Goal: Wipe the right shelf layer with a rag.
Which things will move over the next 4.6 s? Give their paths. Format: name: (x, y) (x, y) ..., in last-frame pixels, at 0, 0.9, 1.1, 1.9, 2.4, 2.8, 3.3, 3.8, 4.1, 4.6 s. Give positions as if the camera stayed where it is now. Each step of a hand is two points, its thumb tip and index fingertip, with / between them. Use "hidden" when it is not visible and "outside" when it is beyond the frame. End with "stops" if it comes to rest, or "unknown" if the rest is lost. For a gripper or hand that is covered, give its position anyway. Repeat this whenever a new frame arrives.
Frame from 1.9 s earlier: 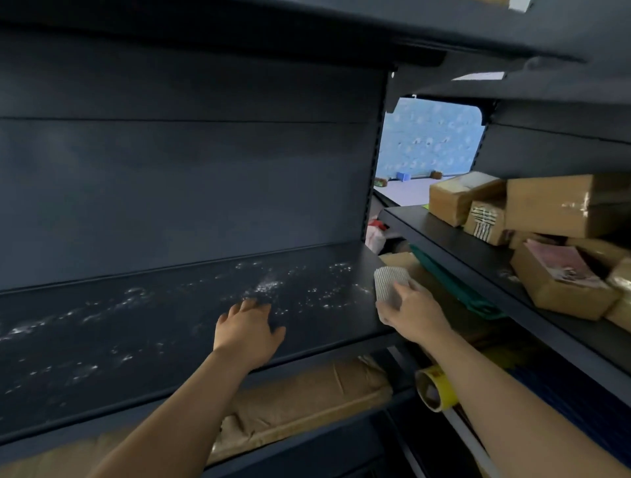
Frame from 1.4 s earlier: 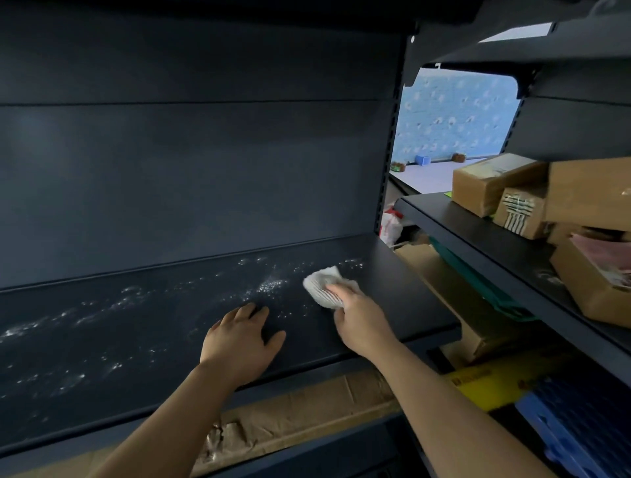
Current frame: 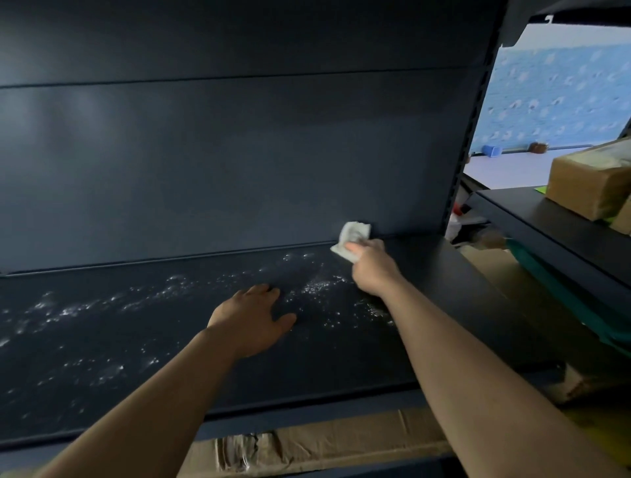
white ribbed rag: (352, 240) (412, 281) (481, 304) (378, 284) (236, 289) (328, 247) (224, 261) (166, 310) (181, 299) (116, 350)
left hand: (296, 311)/(280, 281) (294, 361)/(274, 321) (291, 372)/(272, 333) (153, 371)/(148, 334) (157, 367)/(151, 328) (153, 372)/(152, 329) (151, 370)/(149, 328) (35, 398)/(39, 352) outside/(12, 363) (1, 397)/(20, 368)
right hand: (359, 265)/(344, 241) (433, 310)/(418, 275) (488, 339)/(482, 304) (379, 315)/(379, 285) (258, 300)/(247, 277) (326, 271)/(327, 250) (239, 285)/(229, 252) (178, 345)/(162, 310) (187, 334)/(188, 293) (141, 364)/(136, 325)

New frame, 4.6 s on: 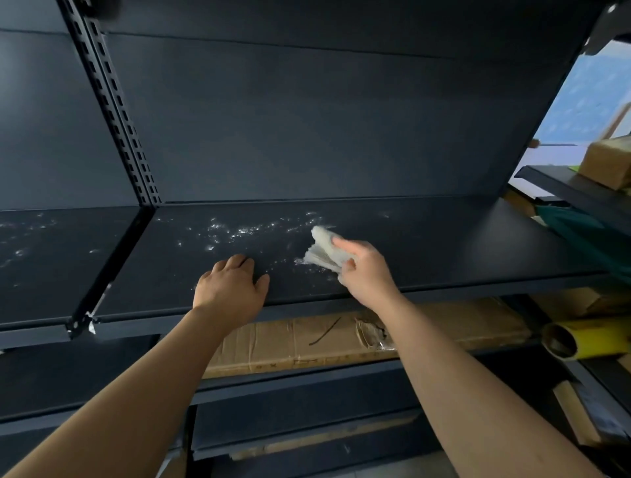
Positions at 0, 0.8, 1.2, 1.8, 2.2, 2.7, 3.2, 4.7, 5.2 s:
white ribbed rag: (324, 250) (445, 225) (414, 206) (389, 206) (303, 238) (353, 242) (314, 257) (338, 204) (269, 214)
left hand: (267, 272)/(252, 261) (366, 244)/(347, 234) (326, 250)/(308, 236) (311, 252)/(293, 232) (259, 266)/(243, 253) (208, 280)/(196, 259) (202, 279)/(195, 269) (227, 251)/(218, 233) (203, 259)/(195, 235)
right hand: (349, 258)/(336, 234) (456, 237)/(444, 224) (418, 221)/(409, 203) (399, 216)/(386, 199) (319, 248)/(300, 229) (356, 264)/(343, 248) (325, 245)/(321, 230) (340, 213)/(336, 192) (276, 219)/(263, 197)

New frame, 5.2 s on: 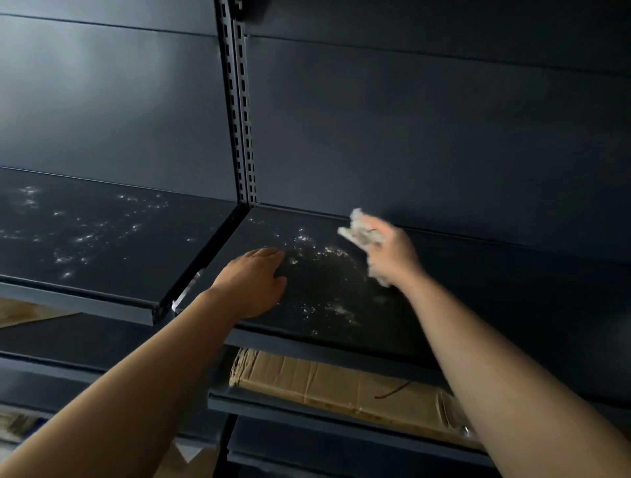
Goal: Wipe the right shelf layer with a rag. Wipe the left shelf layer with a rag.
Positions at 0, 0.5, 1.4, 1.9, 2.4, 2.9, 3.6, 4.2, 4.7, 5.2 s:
white ribbed rag: (364, 238) (316, 259) (331, 274) (344, 250) (332, 227) (306, 221) (223, 261) (232, 272) (295, 274) (197, 326)
left hand: (288, 274)/(284, 245) (247, 287)/(245, 259) (206, 290)/(212, 263) (217, 280)/(219, 265) (203, 280)/(202, 255) (175, 271)/(169, 253) (167, 275)/(170, 253) (155, 293)/(162, 274) (141, 316)/(154, 280) (125, 323)/(157, 280)
right hand: (370, 245)/(360, 217) (326, 278)/(318, 252) (342, 286)/(346, 243) (345, 277)/(338, 246) (342, 243)/(330, 227) (317, 223)/(303, 204) (242, 260)/(207, 253) (255, 278)/(227, 267) (310, 288)/(297, 267) (228, 327)/(185, 312)

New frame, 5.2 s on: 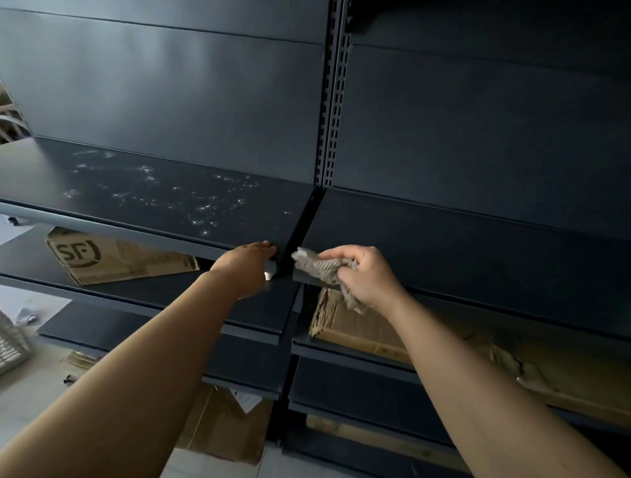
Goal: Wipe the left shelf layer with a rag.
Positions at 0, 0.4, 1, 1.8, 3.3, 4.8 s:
white ribbed rag: (324, 270) (321, 265) (387, 249) (395, 209) (280, 227) (230, 190)
left hand: (258, 269)/(275, 240) (257, 272)/(267, 254) (262, 253)/(266, 258) (274, 234)/(275, 233) (188, 233)/(195, 219) (178, 206)/(185, 199)
right hand: (345, 273)/(318, 258) (343, 272)/(321, 262) (402, 244)/(392, 220) (400, 222)/(394, 210) (278, 246)/(280, 225) (238, 199)/(229, 190)

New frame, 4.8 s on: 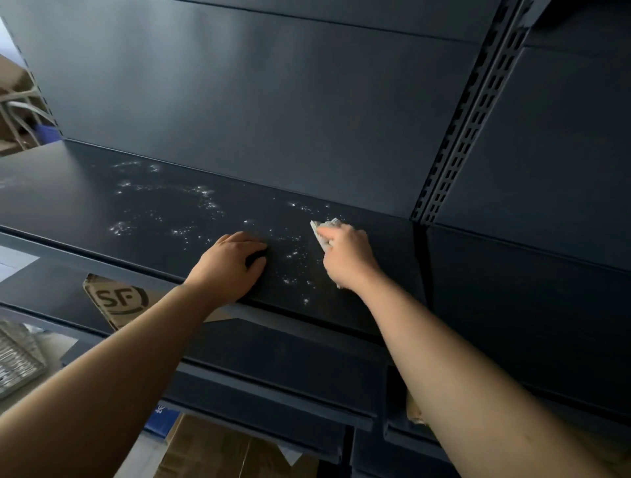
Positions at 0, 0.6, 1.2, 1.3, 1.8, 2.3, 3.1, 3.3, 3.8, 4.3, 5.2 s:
white ribbed rag: (325, 233) (321, 211) (296, 226) (299, 229) (264, 241) (288, 260) (271, 225) (272, 210) (299, 197) (309, 207) (180, 214)
left hand: (262, 255)/(265, 241) (247, 243)/(255, 231) (244, 243)/(252, 230) (235, 242)/(244, 229) (179, 248)/(191, 232) (174, 252)/(189, 234) (203, 227)/(209, 216) (199, 218)/(204, 207) (199, 216)/(205, 205) (194, 217)/(201, 205) (103, 223)/(121, 212)
right hand: (338, 247)/(321, 231) (327, 220)/(321, 207) (305, 236)/(294, 217) (308, 232)/(299, 205) (270, 257)/(268, 233) (286, 284)/(290, 254) (275, 243)/(271, 216) (286, 224)/(283, 201) (292, 216)/(297, 201) (310, 223)/(312, 210) (187, 234)/(192, 207)

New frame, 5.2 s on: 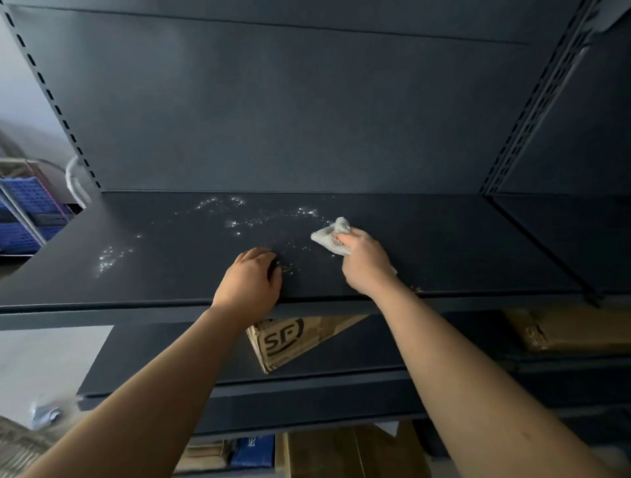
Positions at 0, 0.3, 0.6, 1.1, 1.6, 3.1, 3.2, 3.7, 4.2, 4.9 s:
white ribbed rag: (332, 238) (426, 245) (356, 255) (391, 259) (441, 238) (375, 203) (367, 206) (370, 219) (270, 253) (346, 246)
left hand: (278, 266)/(274, 251) (277, 271)/(274, 256) (276, 270)/(273, 255) (289, 260)/(285, 243) (303, 242)/(296, 240) (267, 238)/(267, 225) (261, 243)/(262, 229) (236, 265)/(240, 251) (225, 271)/(224, 253) (227, 259)/(227, 254)
right hand: (354, 254)/(337, 229) (443, 259)/(428, 227) (375, 279)/(357, 248) (406, 260)/(395, 220) (443, 237)/(438, 227) (379, 204)/(366, 196) (378, 224)/(366, 212) (374, 226)/(366, 209) (288, 265)/(270, 244) (355, 248)/(340, 223)

